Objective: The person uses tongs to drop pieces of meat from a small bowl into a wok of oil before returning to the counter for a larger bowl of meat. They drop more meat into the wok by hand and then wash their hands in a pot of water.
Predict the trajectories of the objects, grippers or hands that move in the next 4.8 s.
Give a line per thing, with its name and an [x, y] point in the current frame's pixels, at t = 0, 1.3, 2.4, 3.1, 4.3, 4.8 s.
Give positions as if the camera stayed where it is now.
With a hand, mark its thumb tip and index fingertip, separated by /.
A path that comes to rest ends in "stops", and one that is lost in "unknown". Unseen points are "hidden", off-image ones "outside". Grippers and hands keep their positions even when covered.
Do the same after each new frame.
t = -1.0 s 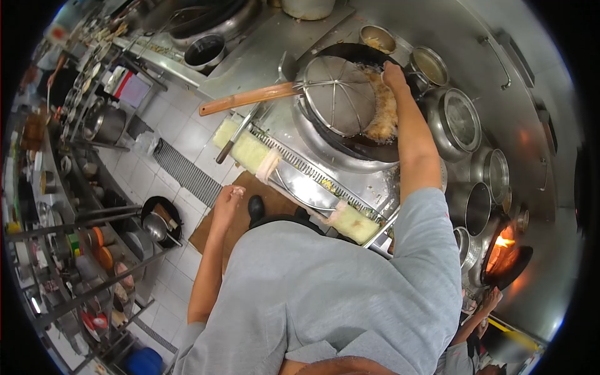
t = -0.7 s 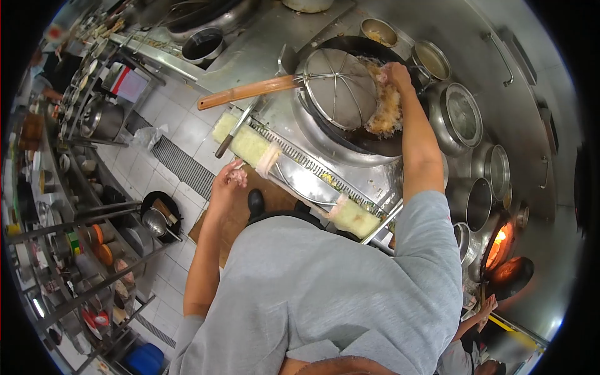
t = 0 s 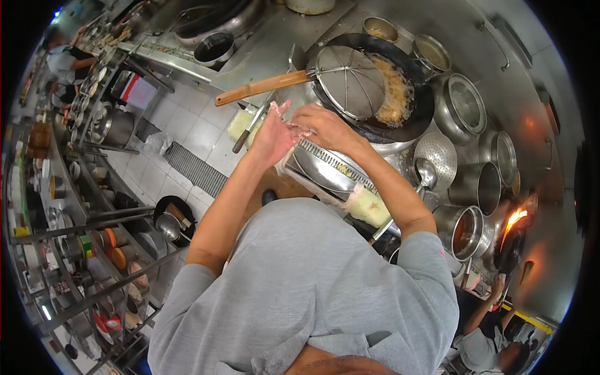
small battered raw meat piece: [295, 132] [411, 81] hidden hidden hidden hidden
left hand: [273, 104]/[294, 104] [240, 143]/[244, 136] [199, 225]/[202, 232] [172, 238]/[174, 240] [133, 50]/[134, 47] outside
right hand: [304, 133]/[294, 124] [413, 80]/[413, 78] [382, 112]/[385, 107] [188, 55]/[191, 53] outside outside

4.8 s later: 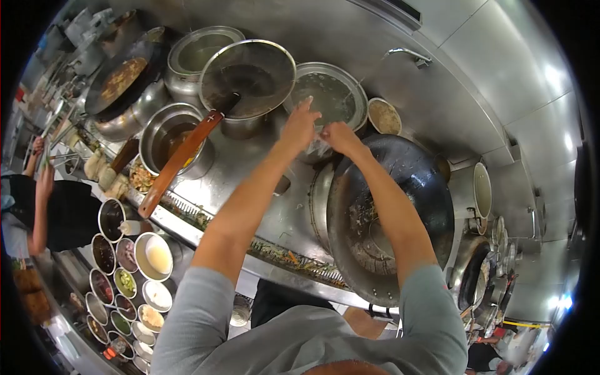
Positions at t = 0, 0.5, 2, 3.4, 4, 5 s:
left hand: [309, 123]/[318, 110] [313, 111]/[313, 110] [332, 104]/[331, 106] [327, 108]/[324, 104] [314, 116]/[312, 119] [346, 103]/[343, 108]
right hand: [325, 137]/[324, 134] [332, 125]/[330, 122] [334, 100]/[327, 103] [324, 107]/[315, 112] [333, 120]/[331, 120] [342, 99]/[331, 101]

